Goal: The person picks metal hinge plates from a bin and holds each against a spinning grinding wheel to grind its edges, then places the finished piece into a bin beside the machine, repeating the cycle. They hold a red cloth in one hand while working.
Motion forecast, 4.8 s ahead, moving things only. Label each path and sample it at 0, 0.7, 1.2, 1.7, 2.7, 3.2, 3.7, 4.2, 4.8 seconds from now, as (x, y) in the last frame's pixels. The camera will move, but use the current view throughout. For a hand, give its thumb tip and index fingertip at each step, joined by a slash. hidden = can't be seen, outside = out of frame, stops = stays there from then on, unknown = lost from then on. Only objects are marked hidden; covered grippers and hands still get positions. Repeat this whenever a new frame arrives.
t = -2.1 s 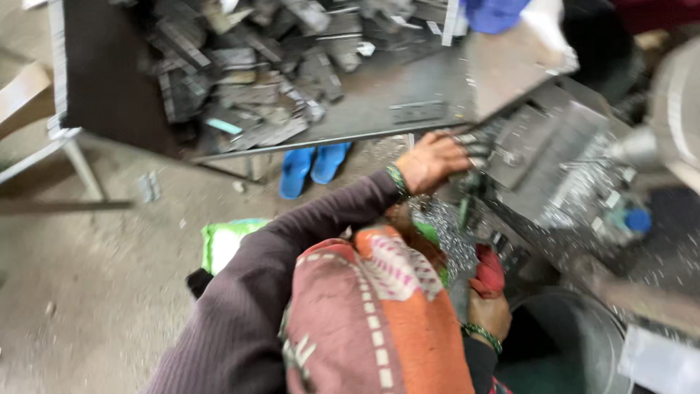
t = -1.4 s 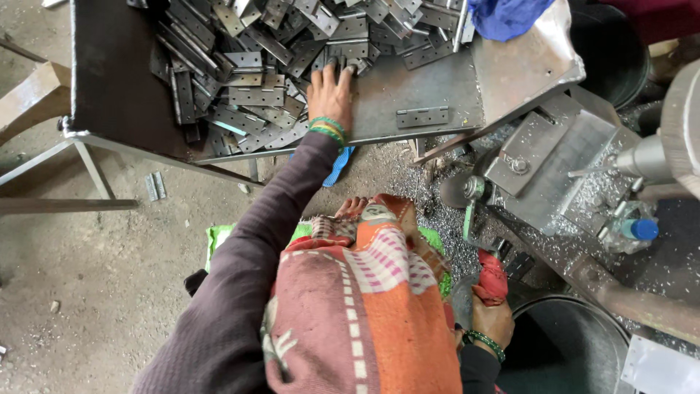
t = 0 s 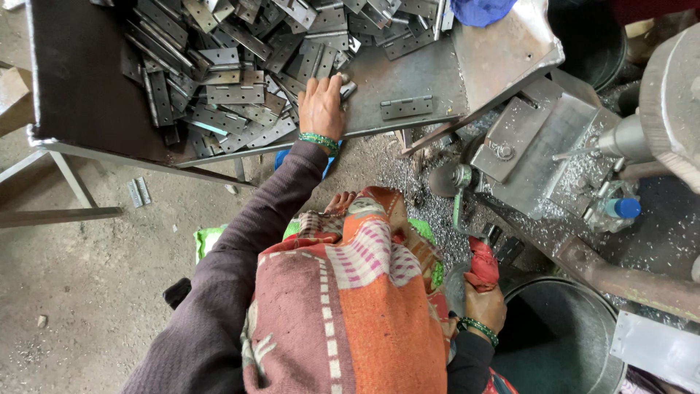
metal hinge: (339, 88) (341, 88) (349, 96) (345, 94) (351, 101) (364, 94) (528, 163) (525, 174) (537, 173)
left hand: (336, 109)/(340, 76) (337, 105)/(339, 80) (347, 115)/(347, 87) (344, 109)/(342, 83) (353, 113)/(343, 81) (369, 101)/(356, 87) (534, 181)/(537, 150) (517, 201)/(525, 169) (525, 202)/(529, 164)

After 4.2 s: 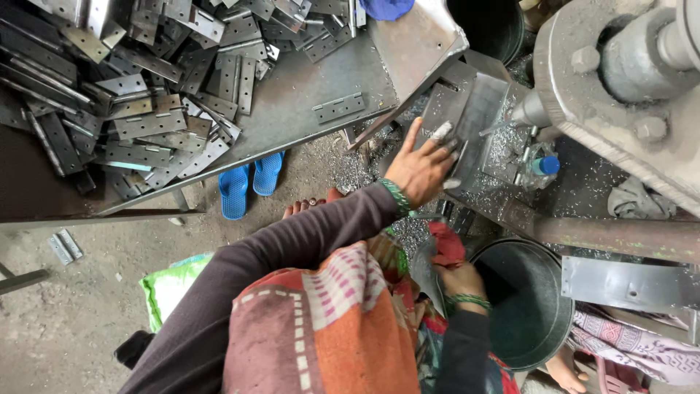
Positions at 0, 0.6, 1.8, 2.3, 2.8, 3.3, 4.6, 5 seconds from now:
red cloth-wrapped lever handle: (446, 244) (441, 244) (440, 246) stops
metal hinge: (456, 153) (467, 150) (472, 131) (477, 118) (482, 110) (459, 172) (467, 145) (462, 149)
left hand: (454, 180)/(455, 149) (461, 179)/(458, 143) (459, 161)/(463, 139) (459, 150)/(467, 128) (470, 139)/(476, 115) (439, 191)/(452, 170) (461, 178)/(460, 144) (443, 175)/(455, 149)
right hand: (433, 261)/(443, 256) (429, 259)/(440, 264) (428, 262)/(434, 263) (425, 257)/(434, 266) (420, 257)/(431, 266) (426, 259)/(440, 256) (426, 253)/(434, 262) (427, 263)/(435, 265)

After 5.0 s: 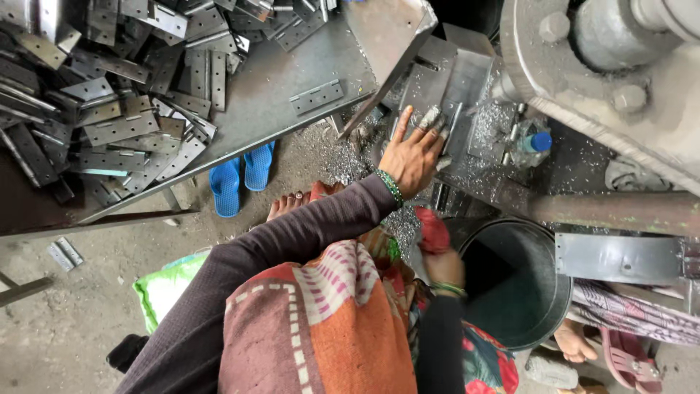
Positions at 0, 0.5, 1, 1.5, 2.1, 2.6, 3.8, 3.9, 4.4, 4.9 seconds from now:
metal hinge: (450, 129) (449, 128) (456, 120) (460, 110) (465, 93) (466, 88) hidden hidden hidden hidden
metal hinge: (208, 79) (208, 79) (208, 79) (208, 79) (208, 79) (208, 79) (203, 60) (212, 64) (373, 113) (445, 132)
left hand: (432, 158)/(443, 130) (431, 159)/(442, 130) (435, 152)/(444, 131) (438, 148)/(448, 121) (449, 132)/(452, 107) (446, 132)/(453, 114) (228, 85)/(207, 66) (228, 86)/(215, 72) (346, 117)/(362, 101) (427, 152)/(447, 129)

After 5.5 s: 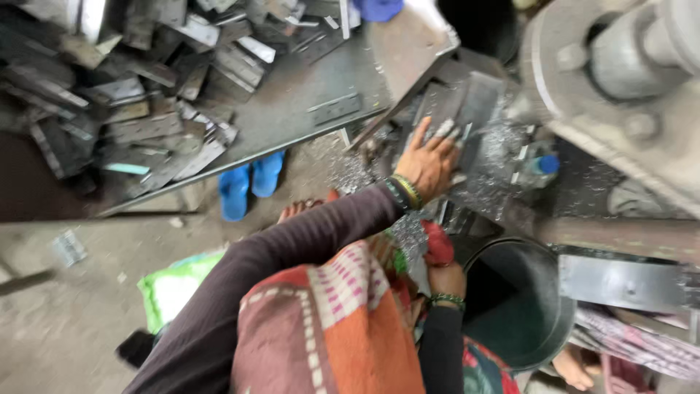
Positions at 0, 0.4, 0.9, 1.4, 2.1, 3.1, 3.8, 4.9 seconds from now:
metal hinge: (460, 146) (463, 148) (463, 145) (463, 141) (471, 125) (479, 101) (476, 104) (462, 159)
left hand: (450, 173)/(458, 142) (450, 182)/(455, 142) (453, 178)/(457, 139) (461, 174)/(460, 138) (457, 147)/(463, 124) (464, 129)/(475, 110) (466, 128)/(468, 106) (456, 194)/(467, 164)
right hand: (423, 257)/(434, 266) (436, 264)/(447, 265) (440, 264)/(451, 264) (429, 258)/(435, 260) (438, 265)/(452, 264) (428, 257)/(441, 264) (426, 258)/(438, 260) (422, 254)/(441, 265)

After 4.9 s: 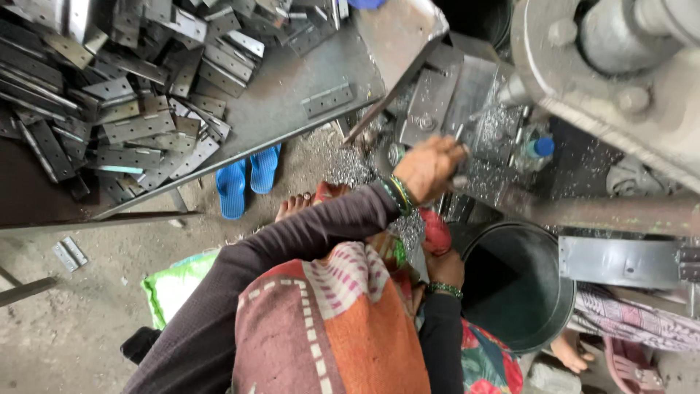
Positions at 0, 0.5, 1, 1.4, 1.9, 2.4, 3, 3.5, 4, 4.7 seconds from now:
metal hinge: (458, 148) (457, 133) (456, 134) (456, 131) (456, 129) (463, 116) (467, 104) (470, 92) stops
left hand: (453, 183)/(463, 152) (454, 161)/(450, 128) (439, 160)/(447, 132) (441, 161)/(449, 131) (447, 159)/(451, 132) (450, 152)/(456, 126) (444, 141)/(456, 117) (453, 124)/(458, 99) (450, 133)/(458, 107) (450, 137)/(459, 112)
right hand: (422, 245)/(441, 254) (426, 246)/(439, 252) (432, 250)/(447, 256) (426, 247)/(438, 254) (422, 246)/(435, 254) (418, 240)/(429, 248) (419, 243)/(431, 250) (424, 247)/(436, 260) (431, 250)/(444, 254) (425, 244)/(437, 250)

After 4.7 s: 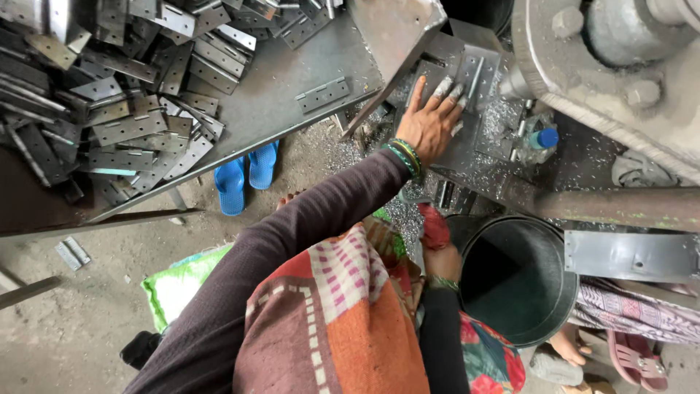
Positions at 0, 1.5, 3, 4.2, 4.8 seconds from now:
metal hinge: (215, 67) (224, 65) (300, 92) (309, 106) (307, 106)
metal hinge: (323, 94) (323, 94) (356, 82) stops
left hand: (452, 128)/(461, 102) (259, 89)/(230, 59) (309, 110)/(294, 87) (288, 98)/(288, 86) (289, 104)/(294, 89)

